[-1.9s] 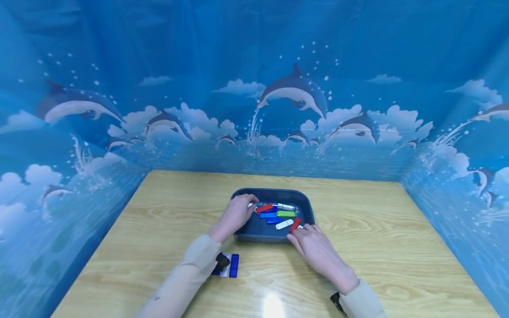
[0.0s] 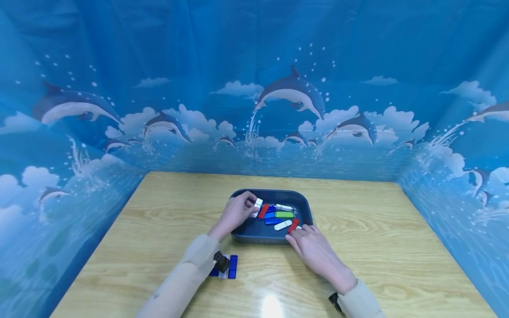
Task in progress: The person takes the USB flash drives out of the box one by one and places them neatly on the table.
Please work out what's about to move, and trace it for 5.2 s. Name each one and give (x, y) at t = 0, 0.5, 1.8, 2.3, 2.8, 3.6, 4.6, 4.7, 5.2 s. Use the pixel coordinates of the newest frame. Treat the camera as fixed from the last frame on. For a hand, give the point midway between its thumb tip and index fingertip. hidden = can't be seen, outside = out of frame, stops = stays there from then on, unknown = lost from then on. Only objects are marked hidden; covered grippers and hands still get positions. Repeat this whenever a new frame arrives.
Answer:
white rectangular USB flash drive: (257, 208) (258, 212) (249, 250) (245, 264) (242, 265) stops
left hand: (257, 205) (258, 206) (251, 245) (247, 262) (244, 262) (242, 245) (261, 205) stops

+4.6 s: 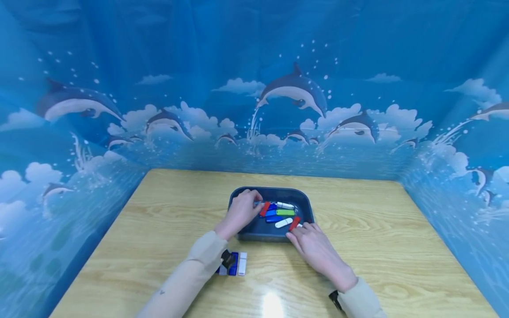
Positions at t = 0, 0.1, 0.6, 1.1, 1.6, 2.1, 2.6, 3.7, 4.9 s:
red USB flash drive: (265, 209) (265, 209) (266, 207) (263, 206) (261, 205) (261, 211) (261, 220) (255, 253) (250, 263)
left hand: (262, 203) (263, 203) (264, 206) (263, 208) (261, 205) (261, 206) (262, 214) (257, 249) (252, 255)

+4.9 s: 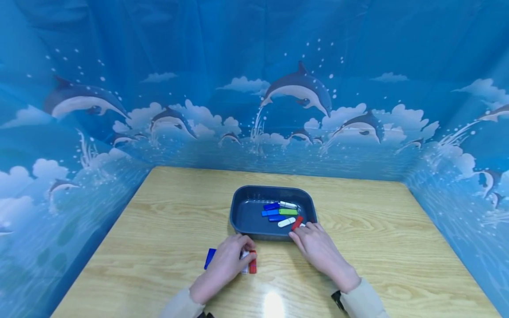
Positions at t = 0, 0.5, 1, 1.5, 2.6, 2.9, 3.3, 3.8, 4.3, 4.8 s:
light blue USB flash drive: (270, 213) (270, 213) (270, 213) (272, 213) (270, 213) (270, 211) (269, 212) (269, 211) (264, 211) (261, 222)
left hand: (255, 253) (257, 232) (266, 208) (269, 208) (265, 216) (266, 214) (266, 215) (268, 214) (265, 205) (263, 216)

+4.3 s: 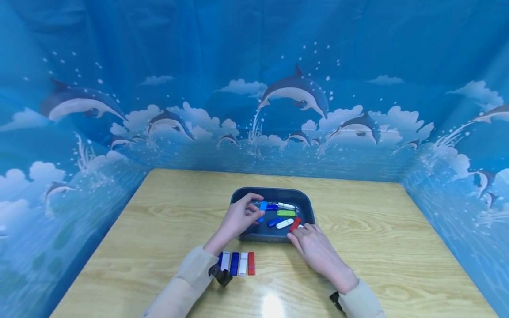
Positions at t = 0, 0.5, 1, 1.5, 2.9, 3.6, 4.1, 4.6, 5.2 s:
light blue USB flash drive: (262, 212) (260, 223) (258, 244) (262, 258) (259, 264) stops
left hand: (263, 206) (261, 217) (258, 238) (263, 255) (255, 241) (254, 234) stops
right hand: (289, 239) (289, 240) (290, 240) (290, 240) (290, 240) (290, 240) (290, 240) (289, 239) (284, 221)

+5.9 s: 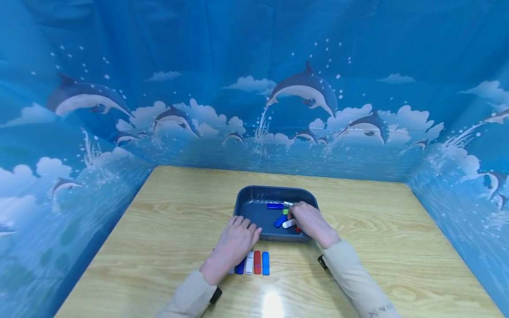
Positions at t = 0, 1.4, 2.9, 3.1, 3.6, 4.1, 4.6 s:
white rounded USB flash drive: (289, 223) (290, 226) (274, 264) stops
right hand: (290, 221) (289, 222) (273, 259) (275, 258) (289, 222) (279, 218) (278, 222)

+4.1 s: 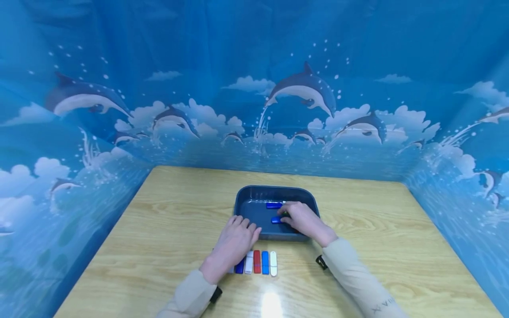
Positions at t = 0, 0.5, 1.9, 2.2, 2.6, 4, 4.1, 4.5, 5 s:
dark blue rounded USB flash drive: (278, 220) (278, 222) (289, 226) (288, 241) (284, 259) (281, 263) stops
right hand: (278, 217) (277, 222) (288, 221) (287, 236) (282, 257) (290, 222) (292, 218) (299, 221) (298, 223)

